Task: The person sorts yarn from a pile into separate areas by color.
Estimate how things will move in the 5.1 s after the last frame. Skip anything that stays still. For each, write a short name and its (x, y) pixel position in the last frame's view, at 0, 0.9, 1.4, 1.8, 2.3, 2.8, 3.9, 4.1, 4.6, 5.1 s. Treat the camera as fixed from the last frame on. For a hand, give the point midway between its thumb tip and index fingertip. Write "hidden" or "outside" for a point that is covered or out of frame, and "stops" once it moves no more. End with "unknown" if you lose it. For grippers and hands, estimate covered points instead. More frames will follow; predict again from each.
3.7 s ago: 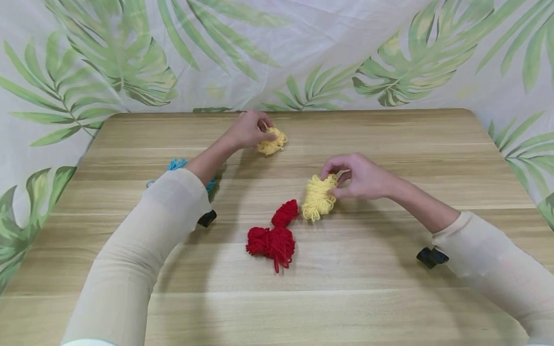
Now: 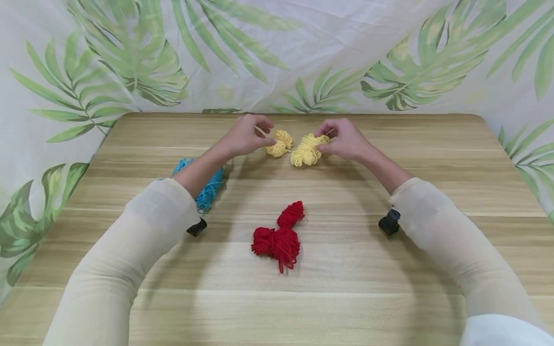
left hand: (265, 135) (259, 139) (260, 145) (263, 148) (264, 153) (265, 161) (272, 181) (274, 184) (275, 188) (279, 192)
right hand: (306, 144) (299, 141) (300, 141) (306, 141) (308, 146) (307, 153) (304, 173) (301, 177) (296, 187) (292, 197)

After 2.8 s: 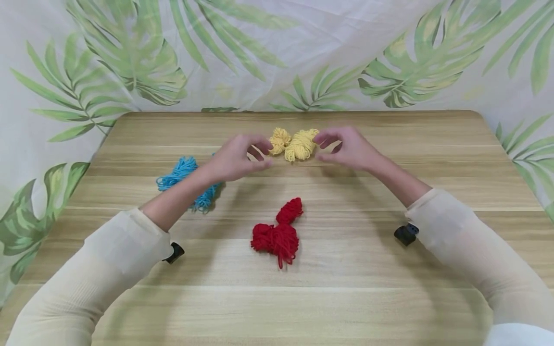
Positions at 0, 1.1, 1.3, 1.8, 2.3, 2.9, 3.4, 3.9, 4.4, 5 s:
left hand: (263, 159) (271, 179) (272, 181) (274, 185) (277, 189) (277, 195) (276, 200) (275, 198) stops
right hand: (305, 151) (302, 171) (299, 174) (294, 184) (290, 194) (288, 204) (287, 207) (291, 208) (291, 209) (297, 204)

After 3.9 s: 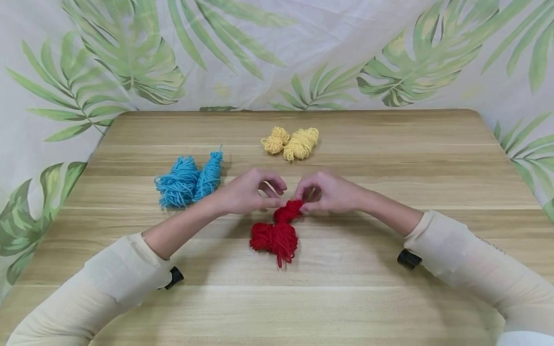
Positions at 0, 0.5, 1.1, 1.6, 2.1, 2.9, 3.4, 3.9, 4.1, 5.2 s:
small red yarn bundle: (288, 211) (288, 213) (294, 209) (303, 201) (308, 195) (318, 188) (329, 182) (341, 175) (345, 172) (358, 165)
left hand: (274, 198) (274, 196) (276, 194) (282, 193) (286, 190) (292, 186) (292, 186) (288, 192) (285, 195) (289, 198)
right hand: (290, 207) (290, 208) (296, 203) (306, 195) (310, 190) (321, 185) (332, 180) (343, 173) (347, 171) (360, 164)

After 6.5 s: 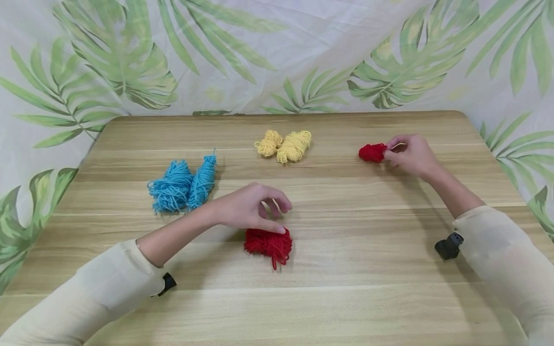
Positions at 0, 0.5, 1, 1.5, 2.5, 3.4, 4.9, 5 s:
small red yarn bundle: (373, 153) (384, 153) (394, 154) (394, 155) (394, 155) (393, 161) stops
large red yarn bundle: (268, 243) (268, 243) (268, 243) (270, 238) (277, 234) (285, 222) (324, 189) (327, 188)
left hand: (277, 220) (274, 229) (270, 237) (268, 237) (275, 227) (282, 214) (315, 180) (317, 179)
right hand: (373, 153) (383, 153) (394, 154) (395, 154) (395, 154) (394, 158) stops

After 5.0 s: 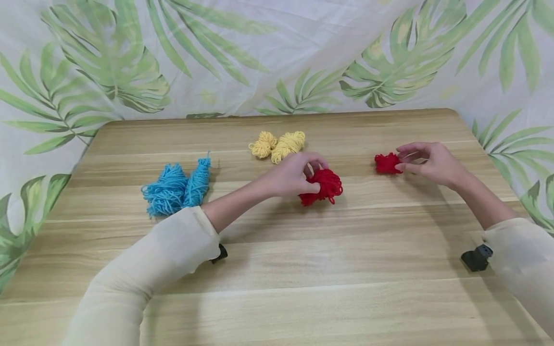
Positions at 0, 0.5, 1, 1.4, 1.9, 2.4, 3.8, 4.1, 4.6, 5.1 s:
large red yarn bundle: (321, 187) (334, 179) (345, 174) (352, 168) (358, 165) (360, 163) (363, 165) stops
left hand: (312, 179) (325, 172) (334, 166) (343, 161) (349, 156) (351, 154) (354, 156) (354, 157) (352, 158) (340, 160)

